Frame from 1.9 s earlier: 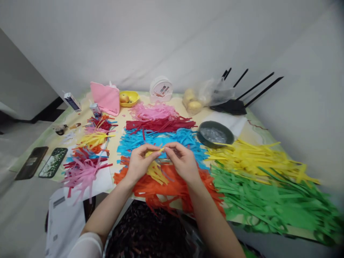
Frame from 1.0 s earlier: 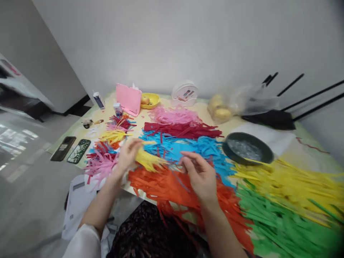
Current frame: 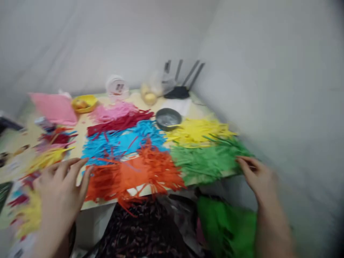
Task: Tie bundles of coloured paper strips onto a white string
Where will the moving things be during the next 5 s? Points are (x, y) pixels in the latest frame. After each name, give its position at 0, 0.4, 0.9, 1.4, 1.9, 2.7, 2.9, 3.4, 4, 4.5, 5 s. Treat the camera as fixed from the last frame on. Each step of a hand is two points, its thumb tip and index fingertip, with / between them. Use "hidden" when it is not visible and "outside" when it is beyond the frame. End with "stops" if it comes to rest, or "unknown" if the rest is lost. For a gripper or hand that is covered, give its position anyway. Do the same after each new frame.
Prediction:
green paper strip bundle: hidden hidden (225, 158) (234, 157) (233, 145) (153, 110) (145, 125) (123, 154) (120, 160) (121, 163) (125, 162)
left hand: (110, 164)/(109, 156) (233, 171)/(231, 167) (236, 169)/(226, 159) (232, 155)/(231, 153) (221, 136)/(224, 136) (133, 121)/(132, 122) (136, 144)/(137, 145) (110, 157)/(117, 154) (101, 161)/(113, 157) (111, 175)/(119, 156) (120, 163)/(110, 167)
right hand: (235, 161)/(233, 162) (237, 166)/(229, 160) (240, 160)/(237, 163) (241, 159)/(234, 156) (228, 156)/(222, 150) (238, 150)/(237, 142) (155, 150)/(150, 134) (135, 147)/(130, 146) (144, 160)/(127, 153) (130, 159)/(135, 163) (130, 157)/(142, 156)

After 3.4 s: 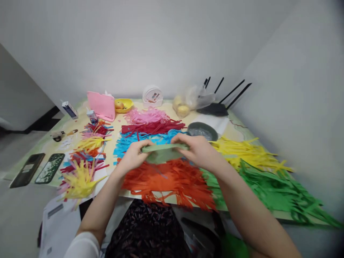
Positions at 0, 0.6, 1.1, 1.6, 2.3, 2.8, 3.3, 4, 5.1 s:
green paper strip bundle: (163, 151) (161, 155) (159, 159) (165, 159) (163, 156) (162, 155) (161, 155) (161, 154) (159, 157)
left hand: (149, 152)/(155, 150) (142, 152)/(154, 152) (152, 167)/(160, 152) (160, 158)/(149, 160) (157, 156)/(148, 158) (150, 152)/(152, 151) (146, 156)/(149, 159) (152, 153)/(147, 153) (151, 155)/(151, 154)
right hand: (177, 148)/(172, 146) (187, 160)/(171, 151) (168, 158)/(171, 163) (171, 155)/(181, 157) (170, 156)/(177, 157) (174, 154)/(172, 153) (179, 156)/(173, 159) (172, 154)/(171, 153) (169, 155)/(168, 155)

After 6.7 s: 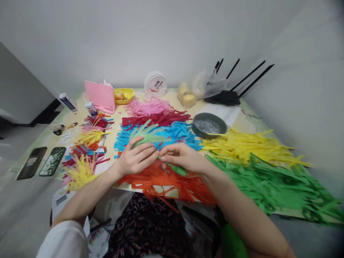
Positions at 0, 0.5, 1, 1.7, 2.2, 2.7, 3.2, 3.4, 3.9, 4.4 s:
green paper strip bundle: (157, 149) (169, 142) (158, 140) (152, 145) (149, 154) (148, 160) (150, 161) stops
left hand: (151, 157)/(159, 156) (163, 141)/(167, 139) (149, 130)/(152, 131) (158, 137)/(157, 139) (155, 145)/(156, 147) (157, 147)/(153, 149) (157, 149)/(155, 148) (159, 149)/(157, 149) stops
right hand: (159, 158)/(158, 161) (163, 142)/(162, 140) (199, 121)/(201, 121) (177, 130)/(175, 129) (159, 143)/(159, 144) (156, 146)/(157, 147) (160, 147)/(159, 148) (161, 146)/(161, 147) (162, 147)/(160, 147) (166, 143)/(166, 146)

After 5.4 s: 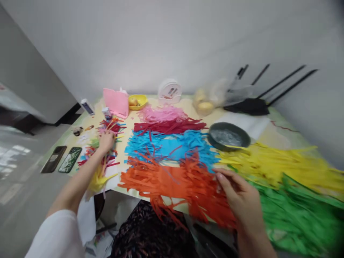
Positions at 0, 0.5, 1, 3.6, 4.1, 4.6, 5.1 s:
green paper strip bundle: (97, 144) (103, 140) stops
green paper strip bundle: hidden outside outside (246, 125) (171, 151) (173, 153) (175, 163)
left hand: (113, 137)/(113, 138) (287, 194)/(277, 192) (334, 235)/(318, 218) (204, 128)/(207, 127) (157, 152)/(164, 145) (150, 150)/(161, 143) (167, 156)/(159, 156)
right hand: (217, 176)/(213, 173) outside outside outside (188, 151)/(179, 144) (207, 154)/(185, 142) (211, 166)/(187, 154)

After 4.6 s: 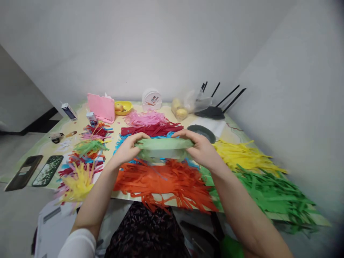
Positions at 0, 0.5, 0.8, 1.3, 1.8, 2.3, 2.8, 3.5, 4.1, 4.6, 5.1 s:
green paper strip bundle: (163, 148) (166, 155) (164, 158) (168, 160) (168, 158) (168, 153) stops
left hand: (142, 149)/(151, 143) (158, 153)/(150, 155) (158, 154)/(152, 157) (164, 161)/(154, 161) (163, 160)/(154, 159) (160, 152)/(153, 154) (154, 153)/(158, 155) (158, 150)/(156, 151) (159, 150)/(163, 150) stops
right hand: (188, 149)/(171, 140) (192, 158)/(174, 150) (172, 156)/(169, 151) (172, 159)/(176, 161) (174, 158)/(182, 161) (179, 153)/(183, 156) (184, 158)/(182, 158) (182, 156)/(178, 151) (186, 155)/(182, 155) (182, 155)/(178, 150) (181, 153)/(178, 151)

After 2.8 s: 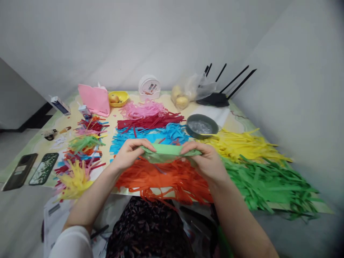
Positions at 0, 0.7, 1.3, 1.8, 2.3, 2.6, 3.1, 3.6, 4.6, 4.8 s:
green paper strip bundle: (167, 152) (167, 150) (168, 150) (167, 149) (167, 150) (165, 152) (164, 155) (164, 152) (165, 134) (152, 141)
left hand: (149, 150)/(153, 152) (154, 146)/(152, 147) (154, 147)/(159, 147) (156, 150)/(159, 145) (155, 148)/(158, 146) (153, 151)/(156, 152) (157, 154)/(161, 156) (159, 153)/(163, 154) (149, 129)/(150, 129) (145, 128)/(147, 128)
right hand: (183, 154)/(180, 155) (180, 152)/(176, 146) (184, 151)/(180, 151) (180, 151)/(176, 145) (179, 149)/(175, 146) (178, 151)/(176, 151) (185, 158)/(176, 162) (174, 157)/(167, 152) (184, 121)/(180, 120) (195, 122)/(197, 120)

